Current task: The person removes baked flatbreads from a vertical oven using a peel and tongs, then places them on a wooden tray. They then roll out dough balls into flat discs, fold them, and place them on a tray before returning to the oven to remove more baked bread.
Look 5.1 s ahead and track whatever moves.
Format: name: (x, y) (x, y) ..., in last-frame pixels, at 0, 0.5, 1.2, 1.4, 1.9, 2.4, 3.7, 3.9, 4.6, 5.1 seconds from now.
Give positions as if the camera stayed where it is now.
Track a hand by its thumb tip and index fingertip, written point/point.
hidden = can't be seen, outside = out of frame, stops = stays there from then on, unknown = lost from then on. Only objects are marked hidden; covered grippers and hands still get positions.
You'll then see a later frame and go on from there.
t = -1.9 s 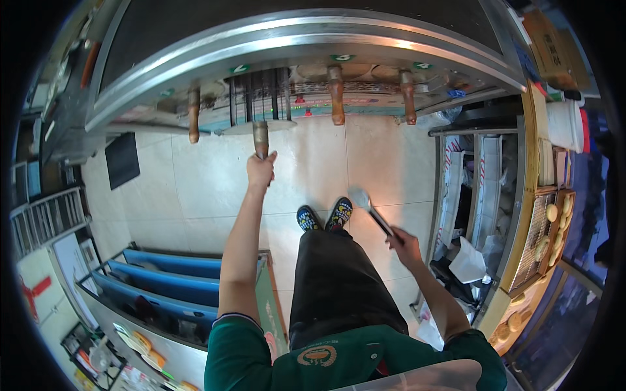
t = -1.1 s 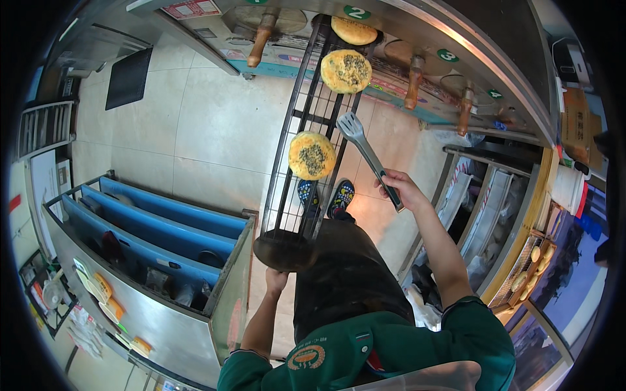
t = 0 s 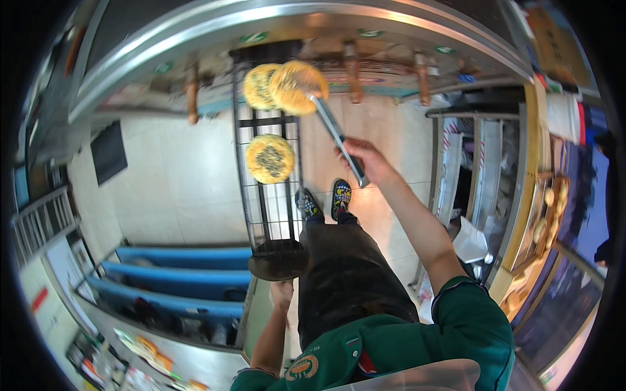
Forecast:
metal tongs: (335, 135) (495, 214) (498, 237) (455, 214) (438, 169) (379, 188) (400, 119) (388, 73) (381, 97) (416, 157)
long oven rack with wooden handle: (270, 171) (269, 86) (272, 69) stops
long oven rack with wooden handle: (351, 68) (351, 68) (351, 68) (355, 60) (356, 115) (346, 155) (342, 170) (342, 168) (341, 168) (353, 148)
round seeded flatbread: (298, 87) (519, 183) (533, 252) stops
round golden flatbread: hidden hidden hidden hidden (336, 75) (347, 165) (334, 186) (333, 188) (333, 184) (337, 102)
round golden flatbread: hidden hidden hidden hidden (335, 42) (333, 109) (327, 161) (326, 162) (324, 156) hidden
round golden flatbread: hidden hidden hidden hidden hidden (342, 62) (356, 87) (355, 57) (355, 53) (355, 50)
round golden flatbread: hidden hidden hidden hidden hidden hidden (344, 50) (329, 61) (324, 54) (336, 61)
left hand: (290, 271)/(290, 270) (273, 141)/(266, 154) (328, 65)/(291, 51) (348, 72)/(339, 80) (361, 193)/(355, 202) (359, 257)/(354, 262) (348, 293)/(339, 288) (348, 294)/(338, 289) (350, 294)/(338, 289) (367, 250)/(361, 260)
right hand: (344, 143)/(335, 144) (492, 223)/(487, 215) (492, 245)/(488, 240) (454, 228)/(450, 225) (443, 188)/(437, 183) (396, 201)/(389, 201) (415, 134)/(411, 117) (420, 99)/(415, 81) (391, 107)/(383, 111) (425, 171)/(418, 170)

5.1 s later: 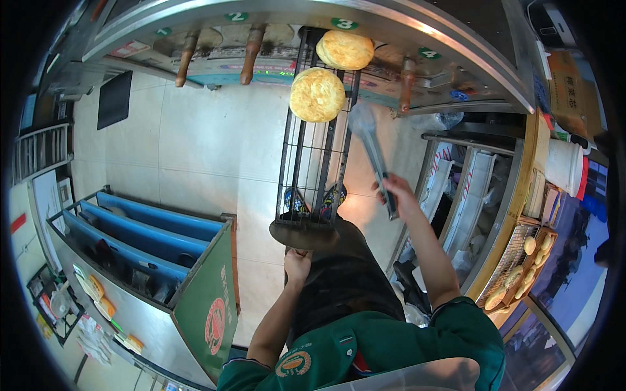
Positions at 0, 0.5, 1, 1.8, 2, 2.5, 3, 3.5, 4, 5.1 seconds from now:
metal tongs: (377, 161) (344, 147) (352, 103) (496, 245) (481, 288) (481, 310) (454, 352) (460, 339) (447, 361) (465, 330)
long oven rack with wooden handle: (318, 142) (314, 134) (316, 116) (302, 57) (301, 55) (302, 52) hidden hidden hidden hidden
round seeded flatbread: (495, 298) (495, 298) (495, 298) (495, 298) (495, 298) (499, 308) (465, 350) (469, 333) (480, 326) (480, 326)
round golden flatbread: (317, 96) (311, 76) (316, 75) hidden hidden hidden hidden hidden hidden hidden
round golden flatbread: (347, 49) (335, 49) hidden hidden hidden hidden hidden hidden hidden hidden
round seeded flatbread: hidden hidden hidden (453, 353) (453, 353) (453, 353) (453, 353) (453, 353) (455, 351) (482, 330)
left hand: (312, 248)/(304, 257) (312, 230)/(302, 240) (316, 195)/(306, 206) (302, 67)/(292, 69) (300, 64)/(280, 76) (295, 141)/(282, 134) (360, 156)/(350, 155) (436, 224)/(431, 220) (440, 240)/(438, 232) (430, 211)/(425, 205)
right hand: (382, 178)/(376, 176) (356, 165)/(349, 168) (363, 123)/(356, 126) (480, 256)/(488, 261) (474, 293)/(471, 286) (476, 313)/(474, 306) (443, 356)/(441, 359) (449, 347)/(447, 344) (436, 365)/(434, 368) (461, 334)/(460, 328)

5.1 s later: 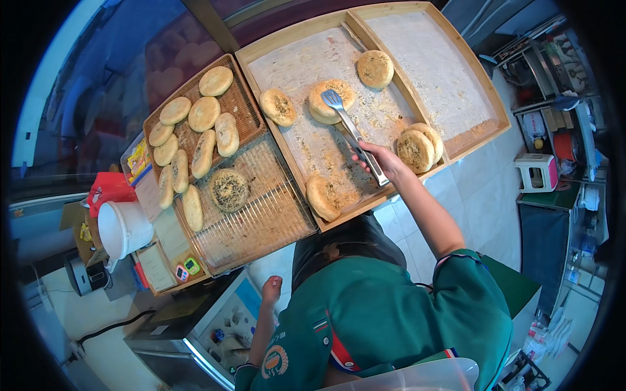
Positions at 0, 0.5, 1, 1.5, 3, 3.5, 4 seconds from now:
metal tongs: (353, 134) (417, 127) (449, 103) (376, 79) (420, 150) (449, 172) (260, 211)
round seeded flatbread: (326, 110) (402, 93) (407, 104) stops
round seeded flatbread: (333, 97) (387, 97) (392, 108) stops
round seeded flatbread: (375, 69) (375, 69) (375, 69) (358, 71) (380, 108) stops
round seeded flatbread: (324, 196) (324, 196) (324, 196) (324, 196) (395, 155) (403, 157) (403, 157)
left hand: (280, 278)/(279, 279) (281, 291)/(284, 293) (277, 275)/(278, 276) (283, 294)/(283, 295) (273, 283)/(275, 285) (274, 281)/(275, 284) (272, 292)/(272, 294)
right hand: (362, 142)/(354, 150) (429, 148)/(430, 141) (459, 130)/(461, 125) (393, 92)/(398, 83) (460, 155)/(440, 141) (470, 199)/(467, 182) (272, 221)/(271, 222)

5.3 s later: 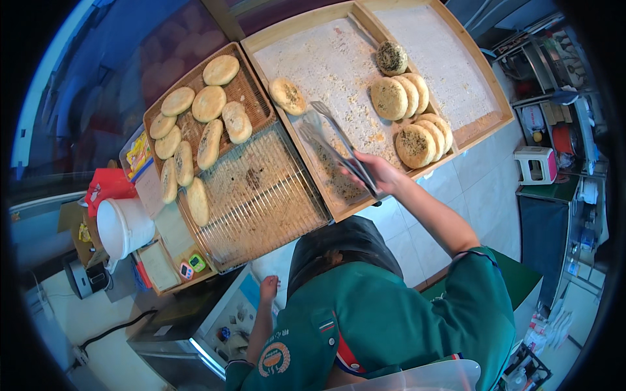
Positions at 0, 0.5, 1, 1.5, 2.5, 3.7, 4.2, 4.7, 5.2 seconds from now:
metal tongs: (340, 149) (391, 141) (472, 170) (249, 228) (294, 70) (253, 205) hidden hidden hidden
round seeded flatbread: (288, 96) (369, 115) (404, 154) (404, 154) (404, 154) hidden hidden hidden hidden
oval flatbread: (198, 200) (198, 200) (198, 200) (198, 200) (242, 68) hidden hidden hidden hidden
left hand: (276, 276)/(278, 278) (276, 288)/(276, 289) (267, 258)/(268, 259) (276, 292)/(279, 296) (280, 292)/(283, 292) (351, 297)/(354, 298) (433, 282)/(440, 278) (408, 327)/(409, 323) (391, 373)/(392, 369)
right hand: (354, 150)/(341, 164) (403, 177)/(404, 165) (472, 204)/(481, 191) (264, 233)/(267, 236) (316, 79)/(314, 77) (282, 190)/(261, 181) (275, 369)/(264, 370) outside outside

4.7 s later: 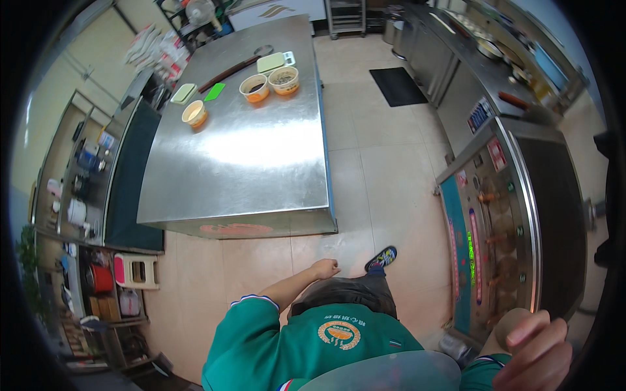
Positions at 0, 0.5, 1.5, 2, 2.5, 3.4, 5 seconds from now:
dark wooden rolling pin: hidden hidden (459, 28) (459, 28) (459, 28) (431, 19) (432, 16)
left hand: (339, 271)/(335, 268) (382, 193)/(377, 194) (352, 61)/(348, 61) (340, 41)/(338, 41) (369, 17)/(370, 16) (424, 17)/(432, 16) (424, 15)/(431, 15)
right hand: outside (424, 111)/(425, 109) (387, 23)/(385, 26) (375, 18)/(378, 20) (449, 27)/(453, 25) (433, 25)/(440, 24) (432, 22)/(437, 22)

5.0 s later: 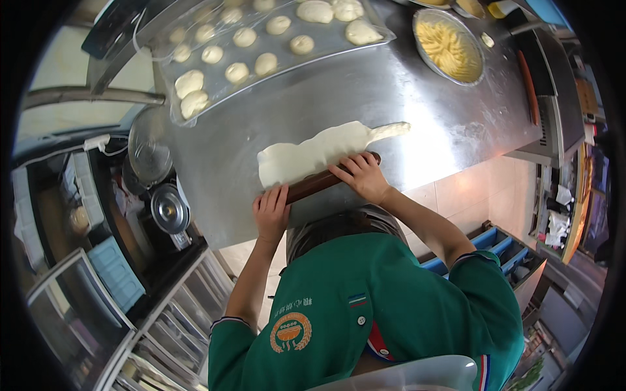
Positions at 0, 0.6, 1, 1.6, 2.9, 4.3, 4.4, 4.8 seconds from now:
dark wooden rolling pin: (318, 182) (360, 108) (375, 138) (350, 165) (313, 107) (324, 104) stops
long strip of dough: (328, 150) (341, 145) (348, 135) (337, 144) (341, 152) (386, 124) (383, 125) (359, 132)
left hand: (295, 199)/(284, 178) (338, 115)/(335, 93) (358, 133)/(339, 106) (324, 179)/(321, 158) (299, 121)/(297, 98) (295, 157)/(264, 140) (292, 164)/(259, 146) (283, 187)/(251, 173)
right hand: (346, 182)/(333, 164) (382, 112)/(382, 87) (391, 125)/(399, 92) (370, 169)/(361, 148) (413, 133)/(420, 127) (446, 73)/(445, 66) (434, 76)/(435, 73) (369, 108)/(367, 87)

